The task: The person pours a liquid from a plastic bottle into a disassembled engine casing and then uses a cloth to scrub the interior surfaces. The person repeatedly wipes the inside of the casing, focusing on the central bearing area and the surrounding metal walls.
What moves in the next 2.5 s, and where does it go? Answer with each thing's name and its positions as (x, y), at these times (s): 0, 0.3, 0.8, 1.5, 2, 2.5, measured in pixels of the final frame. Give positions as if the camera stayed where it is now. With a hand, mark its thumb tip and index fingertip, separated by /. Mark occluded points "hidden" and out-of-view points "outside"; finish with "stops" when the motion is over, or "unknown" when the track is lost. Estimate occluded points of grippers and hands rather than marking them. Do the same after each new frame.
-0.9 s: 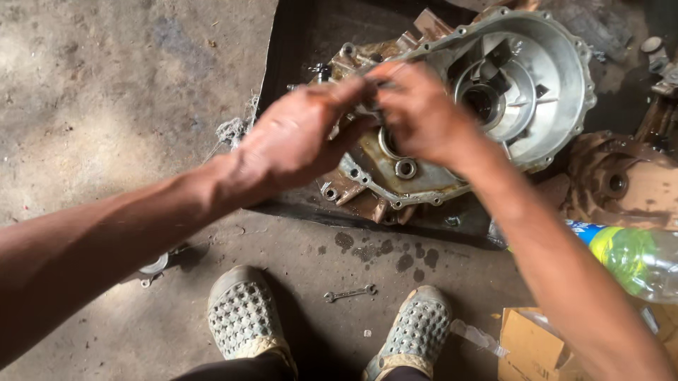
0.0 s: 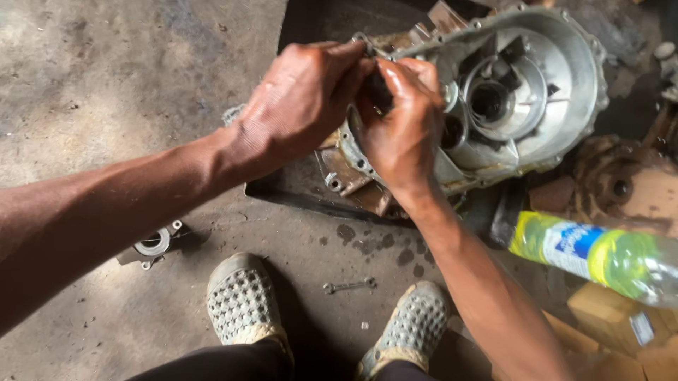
dark gray scrubbing cloth: (375, 93) (365, 99) (365, 109) (368, 159) (469, 141) (462, 174)
left hand: (363, 70)/(359, 77) (354, 71)/(351, 80) (346, 58)/(333, 76) (331, 44)/(322, 60) (330, 77)/(339, 32) (342, 84)/(339, 31)
right hand: (351, 94)/(364, 80) (349, 110)/(361, 89) (385, 114)/(367, 93) (379, 191)/(374, 166) (471, 151)/(468, 139) (492, 194)/(470, 179)

